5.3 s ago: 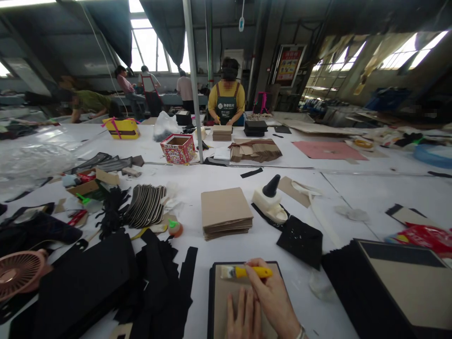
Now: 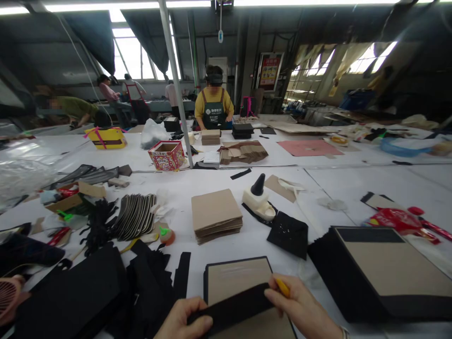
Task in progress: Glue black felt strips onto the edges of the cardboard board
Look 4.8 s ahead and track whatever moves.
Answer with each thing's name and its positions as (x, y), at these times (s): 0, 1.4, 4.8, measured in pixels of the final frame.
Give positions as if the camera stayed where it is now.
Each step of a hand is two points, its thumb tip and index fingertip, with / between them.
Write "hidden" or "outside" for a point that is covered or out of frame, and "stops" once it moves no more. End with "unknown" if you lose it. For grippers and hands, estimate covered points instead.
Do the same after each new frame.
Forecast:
yellow-handled glue brush: (282, 287) (273, 262) (296, 304)
black felt strip: (233, 309) (239, 267) hidden
black felt sheet: (74, 294) (74, 294) (250, 299)
left hand: (212, 311)/(208, 321) (215, 265)/(209, 281) (213, 280)/(205, 292)
right hand: (265, 291)/(274, 300) (266, 262)/(270, 269) (281, 308)/(277, 313)

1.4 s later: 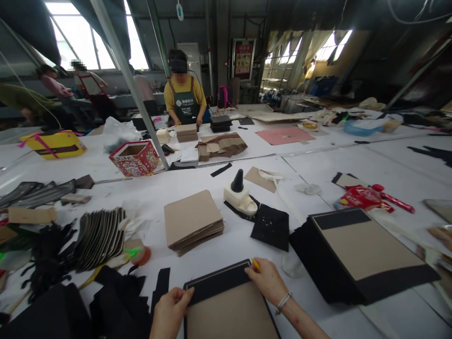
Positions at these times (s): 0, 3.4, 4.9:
yellow-handled glue brush: (256, 266) (280, 315) (267, 202)
black felt sheet: (39, 317) (227, 332) hidden
left hand: (193, 286)/(187, 305) (185, 312)/(178, 327) unknown
right hand: (249, 268)/(253, 275) (264, 326)/(261, 329) (265, 195)/(267, 200)

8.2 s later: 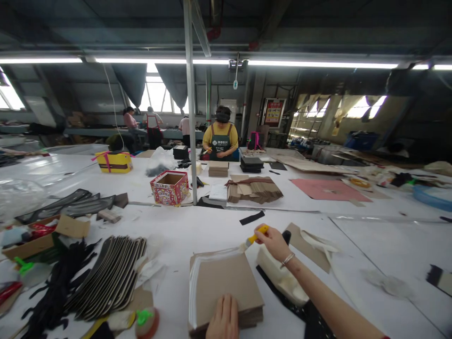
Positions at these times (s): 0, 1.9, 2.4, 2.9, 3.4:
yellow-handled glue brush: (254, 237) hidden hidden hidden (296, 332)
cardboard board: (223, 283) (223, 283) (225, 285) (227, 276) (231, 258)
left hand: (234, 315)/(237, 300) (220, 324)/(226, 327) (224, 320)/(227, 319) (224, 295)/(228, 299) (217, 240)/(217, 248)

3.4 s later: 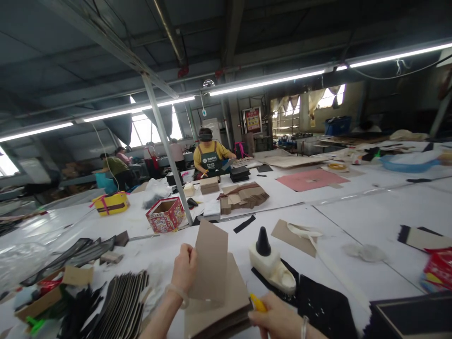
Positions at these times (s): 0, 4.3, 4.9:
yellow-handled glue brush: (257, 303) outside outside
cardboard board: (209, 261) outside outside
right hand: (253, 316)/(260, 326) outside outside

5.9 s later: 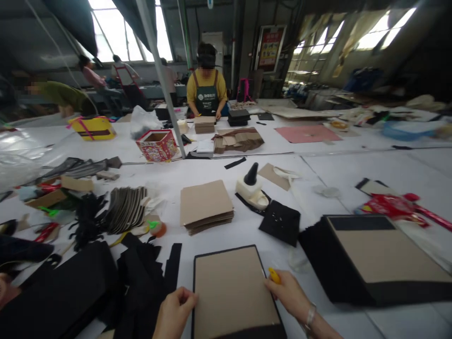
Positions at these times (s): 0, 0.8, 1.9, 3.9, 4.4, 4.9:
yellow-handled glue brush: (274, 276) (275, 277) (289, 250) hidden hidden (222, 282)
black felt strip: (171, 273) (171, 273) (171, 273) (171, 279) (165, 278) (154, 286)
left hand: (197, 291)/(195, 304) (201, 299)/(219, 284) (237, 293)/(240, 278) (170, 277)/(171, 277) (153, 275)/(154, 277) (136, 300)/(137, 294)
right hand: (268, 281)/(270, 289) (270, 283)/(272, 289) (289, 240)/(288, 251) unknown

